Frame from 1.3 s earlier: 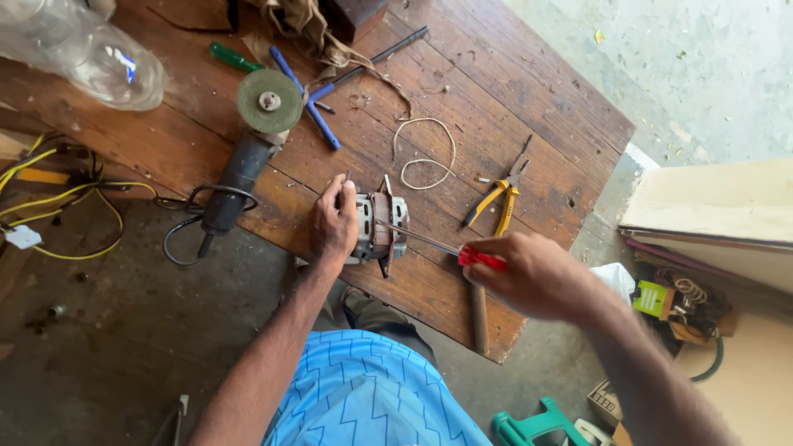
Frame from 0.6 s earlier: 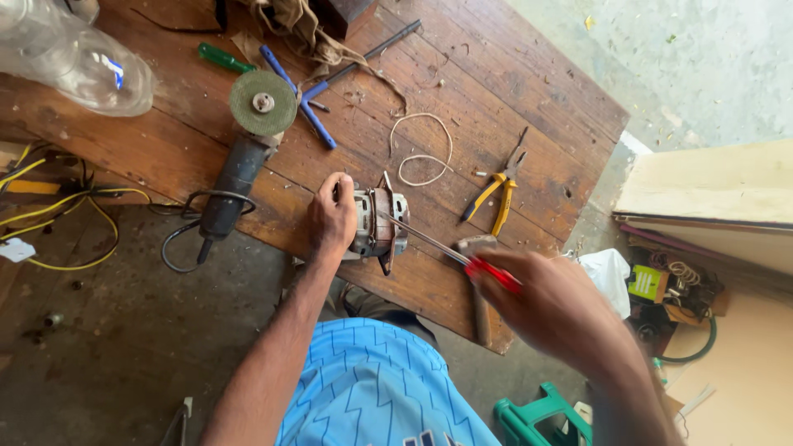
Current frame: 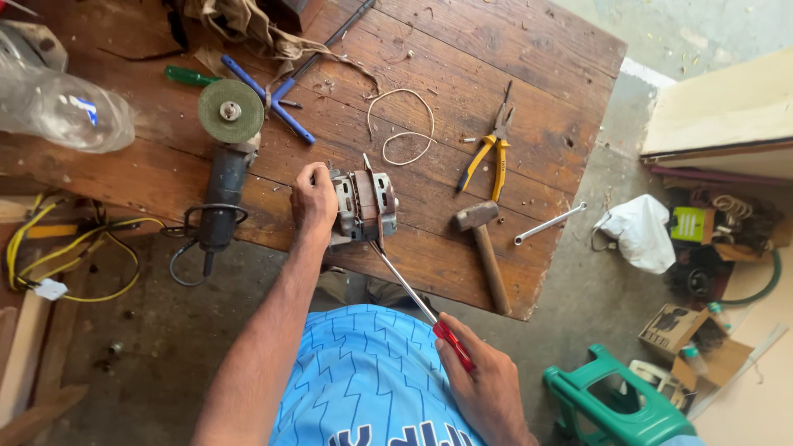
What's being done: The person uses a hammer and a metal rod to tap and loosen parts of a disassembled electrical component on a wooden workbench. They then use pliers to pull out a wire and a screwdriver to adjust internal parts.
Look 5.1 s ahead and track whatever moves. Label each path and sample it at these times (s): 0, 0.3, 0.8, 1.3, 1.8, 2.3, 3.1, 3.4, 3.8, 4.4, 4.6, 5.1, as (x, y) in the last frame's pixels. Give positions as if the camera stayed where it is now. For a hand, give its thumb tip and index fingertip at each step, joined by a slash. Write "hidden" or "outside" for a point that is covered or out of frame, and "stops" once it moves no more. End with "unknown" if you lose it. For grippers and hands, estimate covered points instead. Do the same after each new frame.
red-handled screwdriver: (424, 308) (427, 315) (386, 324) (349, 334) (358, 326) (336, 320) (333, 327) (354, 326) (317, 310) (367, 303) (374, 288) (371, 270)
left hand: (320, 161)/(324, 162) (322, 159)/(325, 159) (326, 163)/(332, 158) (336, 154)/(338, 154) (331, 155)/(346, 154) (332, 157)/(346, 156) (326, 168)/(336, 162) (324, 169)/(330, 163) (317, 167)/(324, 163) (325, 175)/(330, 168) (326, 179)/(330, 171) (325, 184)/(330, 177)
right hand: (440, 345)/(446, 316) (439, 345)/(445, 318) (375, 345)/(380, 310) (329, 353)/(348, 315) (347, 354)/(358, 316) (317, 342)/(341, 311) (309, 353)/(335, 319) (336, 350)/(353, 314) (296, 323)/(325, 303) (353, 338)/(361, 299) (363, 317)/(367, 279) (358, 300)/(370, 266)

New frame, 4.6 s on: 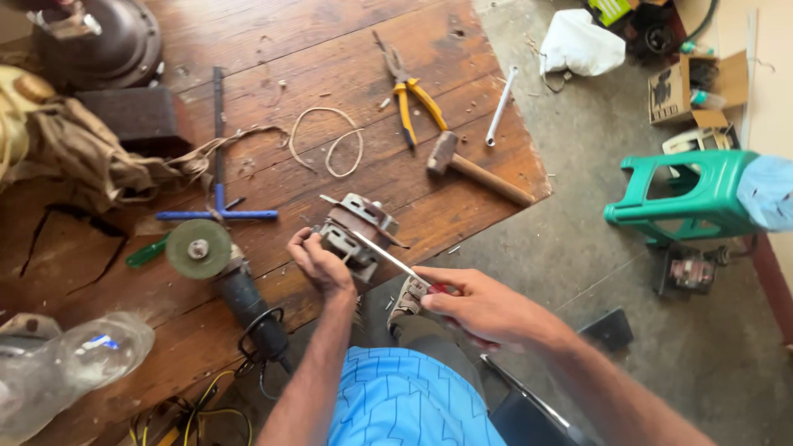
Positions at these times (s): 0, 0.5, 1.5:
small metal electric motor: (357, 235) (359, 234) (393, 184)
red-handled screwdriver: (415, 276) (402, 266) (363, 210)
left hand: (310, 232)/(308, 224) (314, 236)/(312, 228) (351, 163)/(330, 156)
right hand: (427, 303)/(405, 274) (412, 295)/(399, 263) (372, 262)/(368, 218)

